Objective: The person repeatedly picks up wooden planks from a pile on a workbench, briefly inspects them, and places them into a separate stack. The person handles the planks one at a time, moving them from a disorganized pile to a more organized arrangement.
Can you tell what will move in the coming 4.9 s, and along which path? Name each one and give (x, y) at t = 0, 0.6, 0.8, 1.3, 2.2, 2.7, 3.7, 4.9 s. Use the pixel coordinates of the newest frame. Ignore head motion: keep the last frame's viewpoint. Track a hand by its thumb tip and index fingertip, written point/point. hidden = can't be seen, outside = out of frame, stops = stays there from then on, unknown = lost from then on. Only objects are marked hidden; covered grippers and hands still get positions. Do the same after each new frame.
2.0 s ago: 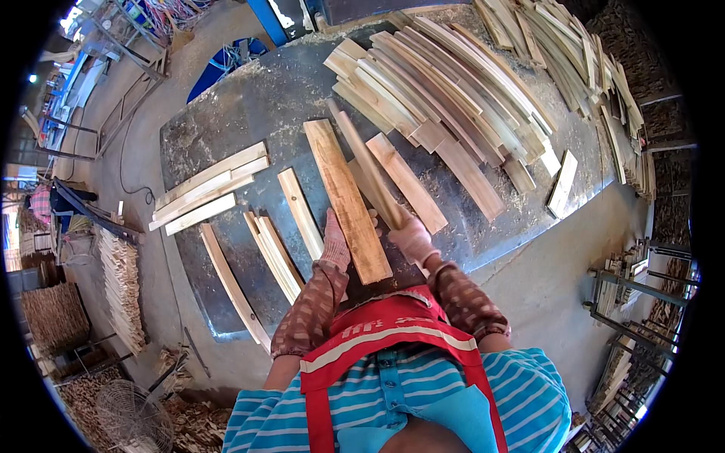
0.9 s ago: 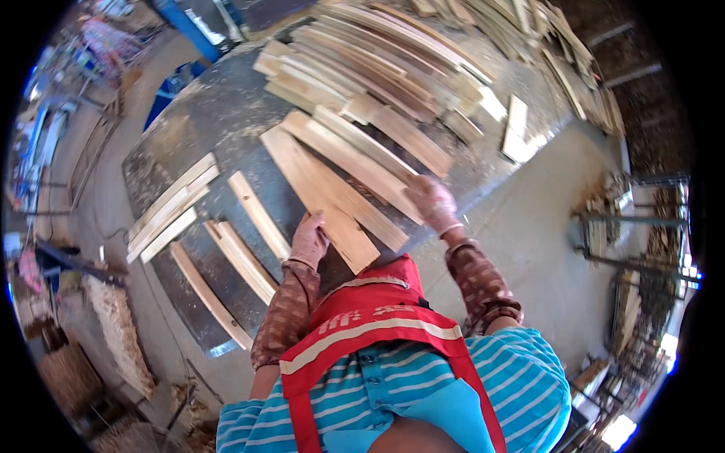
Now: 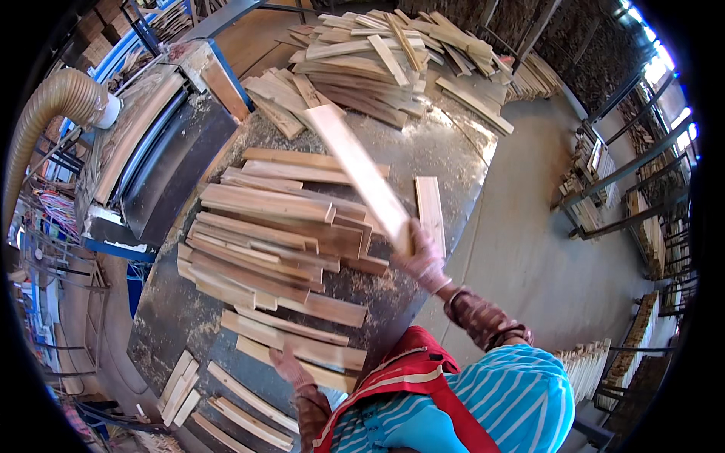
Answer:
wide wooden plank: (360, 176) (367, 88) (361, 65) (365, 54) hidden hidden hidden hidden
narrow pale wooden slat: (292, 326) (292, 326) (292, 326) (292, 326) (292, 326) (279, 322) hidden (269, 362)
pale wooden plank: (292, 342) (292, 342) (292, 342) (292, 342) (292, 342) (292, 339) (271, 343) (273, 361)
reddish grained plank: (294, 365) (294, 365) (294, 365) (294, 365) (293, 360) (273, 395) (259, 385) (259, 374)
left hand: (285, 345)/(272, 346) (293, 366)/(291, 374) (289, 361)/(290, 369) (289, 371)/(293, 380) (300, 360)/(299, 357) (269, 386)/(278, 371) (264, 377)/(275, 364) (278, 373)/(275, 370)
right hand: (395, 254)/(413, 222) (391, 130)/(403, 112) (385, 100)/(395, 88) (400, 87)/(405, 79) (351, 334)/(337, 316) (332, 335)/(326, 325) (305, 364)/(302, 355) (298, 374)/(291, 360)

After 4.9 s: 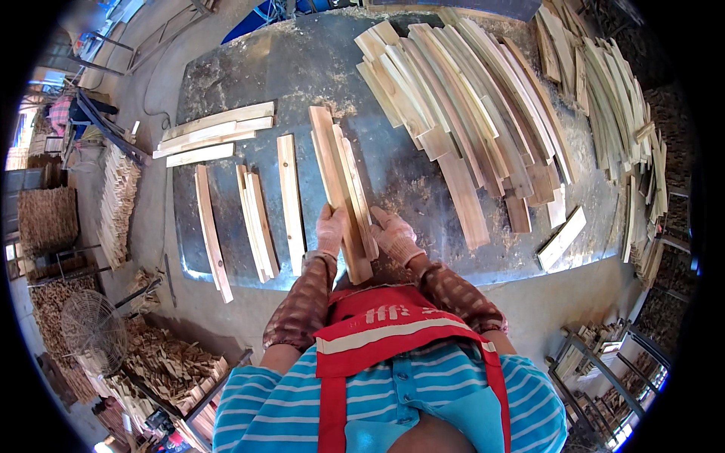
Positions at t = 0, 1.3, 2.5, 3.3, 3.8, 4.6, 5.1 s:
pale wooden plank: (352, 193) (337, 84) (327, 69) stops
reddish grained plank: (338, 193) (352, 196) (380, 149) (376, 155) (368, 148) (348, 126) (300, 167)
long reddish-brown plank: hidden hidden (436, 113) (419, 143) (404, 144) (374, 111) (280, 148)
left hand: (342, 206)/(337, 201) (362, 216)/(345, 204) (385, 184)/(388, 175) (382, 189)/(387, 181) (378, 183)/(380, 175) (369, 185)/(366, 167) (316, 208)/(309, 191)
right hand: (370, 229)/(374, 210) (360, 127)/(378, 90) (470, 167)/(470, 142) (452, 199)/(425, 178) (425, 213)/(410, 188) (405, 228)/(387, 195) (444, 211)/(445, 199)

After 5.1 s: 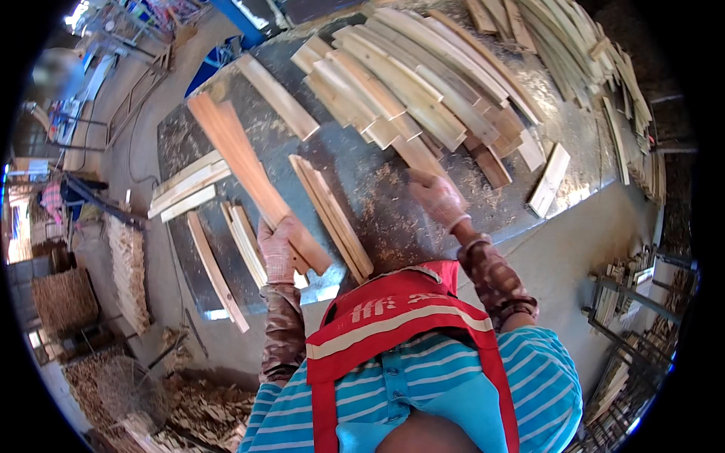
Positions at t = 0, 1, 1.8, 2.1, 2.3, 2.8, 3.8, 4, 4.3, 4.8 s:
reddish grained plank: (266, 187) (342, 205) hidden hidden hidden hidden hidden hidden hidden hidden
long reddish-brown plank: (247, 176) (536, 173) (581, 174) stops
short tan plank: (369, 85) (369, 85) (362, 85) (359, 91) (384, 100) (361, 158) (333, 215) hidden hidden hidden
short wooden slat: (406, 126) (406, 126) (397, 130) (394, 132) (405, 136) (410, 147) (350, 226) hidden hidden hidden
pale knotted slat: (276, 223) (276, 223) (276, 223) (276, 223) (276, 223) (276, 223) (276, 223) (271, 208) (278, 222) (453, 124)
short wide board: (549, 180) (549, 180) (549, 180) (549, 180) (549, 180) (549, 180) (549, 180) (549, 180) (549, 180) (533, 169)
left hand: (291, 220)/(282, 207) (450, 238)/(445, 197) (387, 120)/(353, 134) (384, 117)/(362, 124) (412, 157)/(400, 147) (381, 201)/(372, 182) (305, 233)/(296, 231) (296, 237)/(271, 234) (288, 229)/(277, 222) (435, 151)/(432, 143)
right hand: (413, 188)/(412, 177) (514, 189)/(541, 176) (532, 174)/(536, 156) (437, 152)/(435, 129) (398, 135)/(402, 115) (436, 169)/(417, 165) (366, 136)/(370, 109) (367, 141)/(370, 120) (489, 180)/(514, 166) (518, 196)/(533, 197)

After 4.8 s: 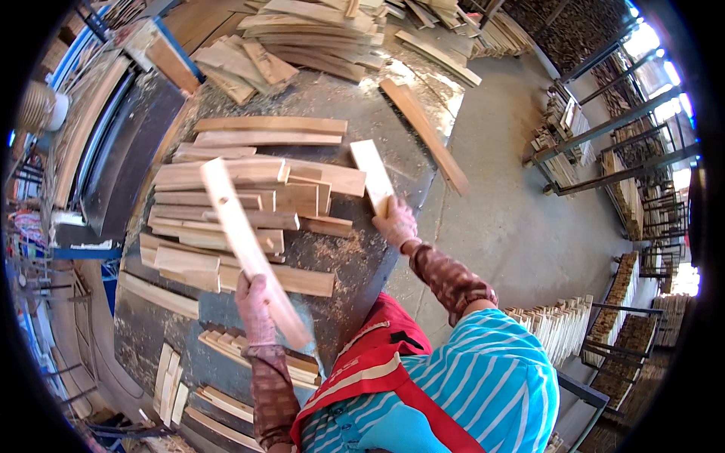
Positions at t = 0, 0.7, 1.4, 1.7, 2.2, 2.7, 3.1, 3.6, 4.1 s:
pale knotted slat: (252, 249) (429, 125) (436, 135) stops
long brown knotted plank: (272, 125) (272, 125) (251, 126) (287, 142) (259, 178) (258, 244) (237, 298) (246, 361) (251, 353)
long pale pinkish plank: (268, 138) (268, 138) (244, 147) (278, 166) (247, 225) (274, 254) (249, 221) (252, 215) (255, 217)
left hand: (261, 279)/(258, 268) (368, 233)/(360, 221) (312, 168)/(299, 164) (291, 168)/(287, 167) (248, 272)/(265, 242) (280, 293)/(280, 280) (269, 342)/(267, 327) (296, 377)/(287, 372) (281, 366)/(277, 361)
right hand: (378, 216)/(395, 199) (430, 140)/(438, 118) (303, 150)/(303, 143) (317, 169)/(315, 178) (317, 233)/(308, 234) (309, 289)/(310, 290) (295, 311)/(294, 286) (288, 278)/(283, 235) (299, 278)/(288, 236)

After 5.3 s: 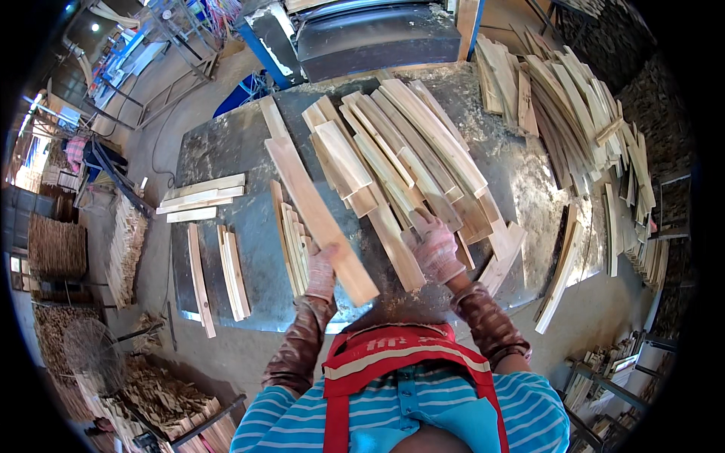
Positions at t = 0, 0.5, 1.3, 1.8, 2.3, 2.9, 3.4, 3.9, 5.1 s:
long pale pinkish plank: (321, 221) (290, 152) (289, 143) (289, 143) (289, 143) (289, 143) (289, 143) (289, 143) hidden
short pale board: (343, 156) (339, 150) (326, 157) (344, 186) (342, 243) (301, 265) hidden hidden hidden
short yellowish board: hidden hidden hidden (329, 181) (388, 249) (449, 271) (545, 270) (524, 248) hidden
long broad knotted plank: hidden hidden hidden hidden (395, 240) (395, 240) (395, 240) (402, 240) (280, 154)
left hand: (335, 243)/(333, 233) (292, 163)/(290, 163) (356, 177)/(328, 179) (344, 204)/(349, 199) (347, 273)/(341, 257) (288, 283)/(290, 278) (359, 246)/(337, 235) (400, 235)/(390, 235) (313, 220)/(317, 216)
right hand: (402, 239)/(410, 215) (357, 206)/(362, 174) (392, 189)/(393, 181) (358, 236)/(357, 217) (382, 262)/(383, 252) (463, 278)/(440, 275) (530, 281)/(540, 286) (525, 272)/(527, 271) (358, 221)/(361, 201)

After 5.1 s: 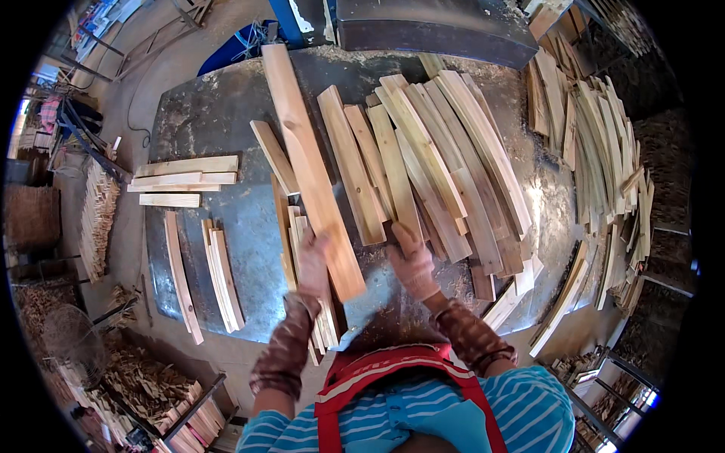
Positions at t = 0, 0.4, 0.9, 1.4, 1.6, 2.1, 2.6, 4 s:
long brown knotted plank: (283, 232) (283, 232) (283, 232) (283, 232) (278, 252) (283, 254) (290, 256) (296, 274)
long broad knotted plank: (314, 172) (300, 104) (311, 101) (311, 101) (311, 101) hidden hidden hidden
small wooden board: (274, 156) (274, 156) (270, 129) (292, 125) (292, 125) hidden hidden hidden
tan wooden plank: (351, 166) (344, 162) (345, 162) (341, 168) (350, 167) (287, 112) (290, 112) hidden
yellowish knotted slat: (395, 172) (395, 172) (395, 172) (395, 172) (395, 172) (395, 172) (400, 183) (365, 278)
left hand: (329, 235)/(333, 226) (292, 144)/(273, 136) (277, 128)/(268, 125) (272, 201)/(255, 196) (288, 271)/(263, 269) (292, 280)/(276, 274) (294, 278)/(287, 272) (370, 284)/(369, 271)
right hand: (387, 243)/(392, 219) (360, 230)/(373, 196) (354, 243)/(356, 212) (351, 245)/(363, 232) (366, 231)/(371, 230) (313, 177)/(323, 163) (411, 249)/(424, 222) (416, 281)/(409, 272)

